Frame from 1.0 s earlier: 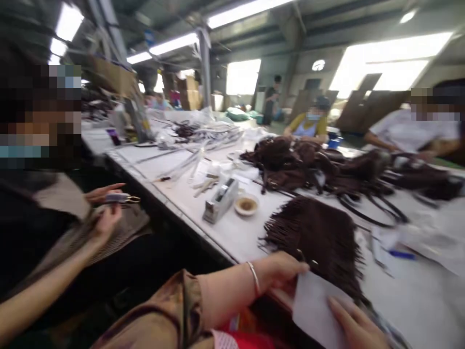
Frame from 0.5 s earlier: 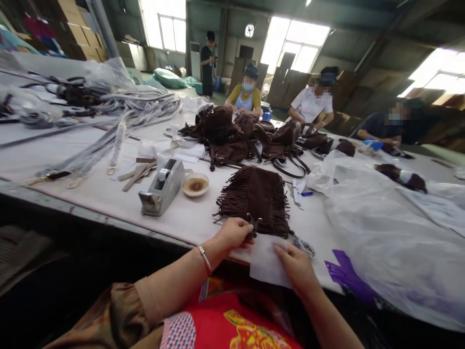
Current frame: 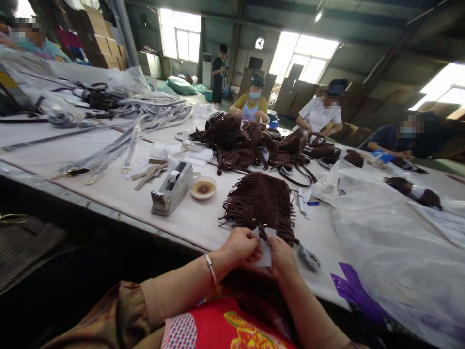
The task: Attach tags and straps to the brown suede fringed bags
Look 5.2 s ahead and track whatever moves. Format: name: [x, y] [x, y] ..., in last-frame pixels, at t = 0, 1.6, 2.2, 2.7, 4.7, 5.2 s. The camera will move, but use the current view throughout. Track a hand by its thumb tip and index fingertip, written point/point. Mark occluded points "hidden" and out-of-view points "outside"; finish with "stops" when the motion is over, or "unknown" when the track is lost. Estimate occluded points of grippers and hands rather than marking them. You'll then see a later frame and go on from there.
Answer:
brown suede fringed bag: [259, 205] [262, 203] [261, 203] [261, 204] [248, 205] [251, 206]
white wrapping paper: [262, 249] [262, 244] [262, 242] [260, 231] hidden hidden
left hand: [261, 241]/[260, 246] [256, 227]/[258, 238] [259, 234]/[260, 241] [259, 238]/[262, 243] outside outside
right hand: [265, 233]/[264, 236] [259, 233]/[259, 234] [266, 236]/[263, 241] [261, 239]/[255, 234] [143, 196]/[149, 198] [150, 216]/[148, 220]

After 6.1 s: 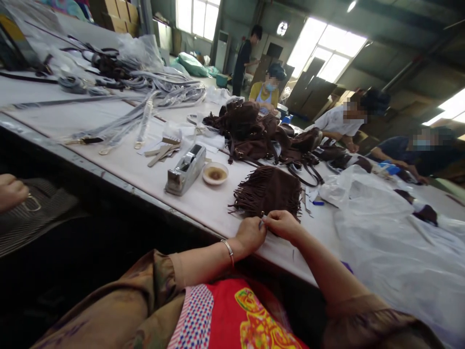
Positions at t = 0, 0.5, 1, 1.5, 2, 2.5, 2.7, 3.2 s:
white wrapping paper: [262, 223] [263, 224] [264, 223] [264, 234] stops
left hand: [263, 223]/[263, 228] [264, 229]/[261, 214] [267, 226]/[267, 227] [274, 228]/[272, 231] [271, 225]/[272, 228] [271, 217]/[270, 225] [268, 219]/[272, 227] [268, 240]/[269, 250]
right hand: [264, 219]/[269, 228] [265, 222]/[269, 229] [269, 225]/[270, 231] [274, 226]/[273, 228] [277, 225]/[277, 233] [273, 224]/[277, 234] [274, 224]/[278, 233] [266, 236]/[265, 242]

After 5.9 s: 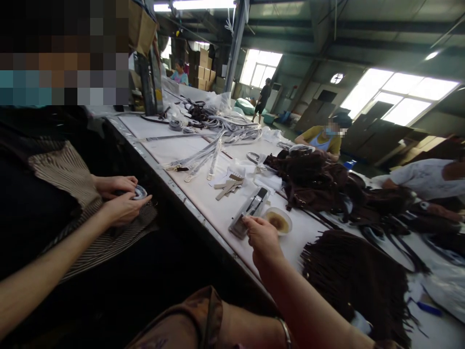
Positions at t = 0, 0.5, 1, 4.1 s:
brown suede fringed bag: hidden hidden [359, 277] [403, 304]
right hand: [244, 217]/[245, 220] [240, 233]/[240, 234] [340, 311]/[343, 329] outside

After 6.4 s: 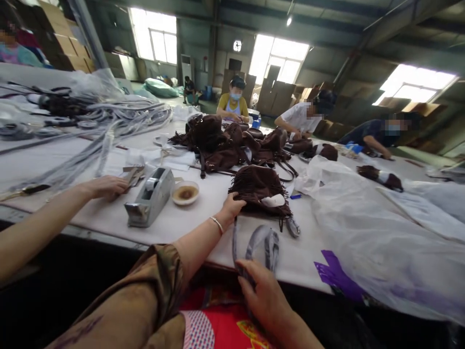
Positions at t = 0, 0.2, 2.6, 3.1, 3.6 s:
long plastic-wrapped strap: [260, 242] [267, 257] [252, 257] [251, 258] [254, 266]
left hand: [248, 202]/[239, 192] [241, 209]/[230, 196] [215, 191]/[218, 191] [218, 190]/[220, 189] [219, 203]/[227, 204]
right hand: [246, 276]/[237, 262] [265, 274]/[260, 259] unknown

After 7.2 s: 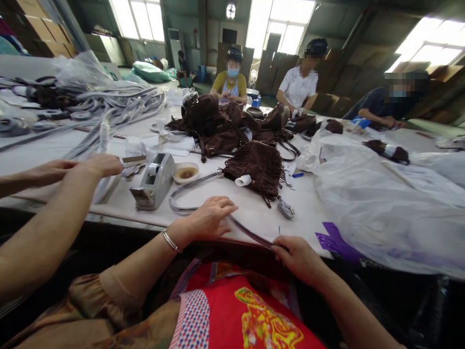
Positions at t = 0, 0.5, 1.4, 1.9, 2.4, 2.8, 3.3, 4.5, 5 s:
long plastic-wrapped strap: [207, 208] [217, 212] [196, 212] [196, 211] [196, 213] [197, 212] [196, 212] hidden [203, 202]
left hand: [231, 228]/[237, 213] [209, 212]/[206, 215] [251, 237]/[252, 239] [252, 229]/[251, 229] [256, 226]/[257, 225] [258, 227]/[254, 229] [255, 232]/[253, 229] unknown
right hand: [274, 247]/[277, 258] [286, 247]/[289, 257] [270, 217]/[264, 216] [260, 225]/[260, 229] [261, 223]/[254, 211] [271, 219]/[269, 222] [259, 220]/[258, 225] unknown

